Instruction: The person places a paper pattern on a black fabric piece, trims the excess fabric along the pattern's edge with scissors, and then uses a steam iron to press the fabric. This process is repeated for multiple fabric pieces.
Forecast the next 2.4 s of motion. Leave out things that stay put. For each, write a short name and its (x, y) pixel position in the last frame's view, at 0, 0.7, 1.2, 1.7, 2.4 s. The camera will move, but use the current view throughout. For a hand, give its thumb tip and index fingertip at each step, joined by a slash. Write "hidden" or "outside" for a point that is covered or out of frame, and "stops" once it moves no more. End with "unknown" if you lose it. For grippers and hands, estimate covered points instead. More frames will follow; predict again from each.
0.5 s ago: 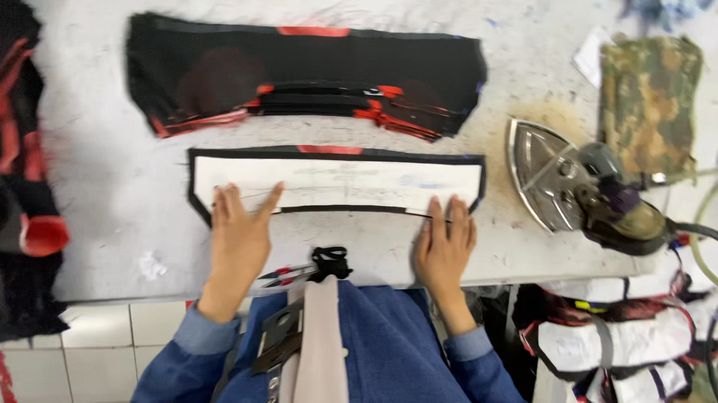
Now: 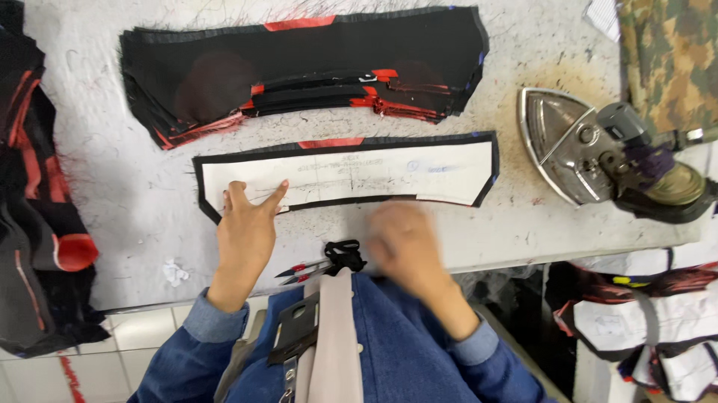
red and black thread snips: (317, 266) (415, 254) (412, 234) (409, 229) (409, 225)
left hand: (275, 208)/(282, 187) (394, 188)/(402, 185) (403, 191)/(426, 193) stops
right hand: (367, 237)/(367, 222) (415, 278)/(417, 250) (417, 223)/(408, 223) (417, 213)/(399, 233) (419, 203)/(406, 223)

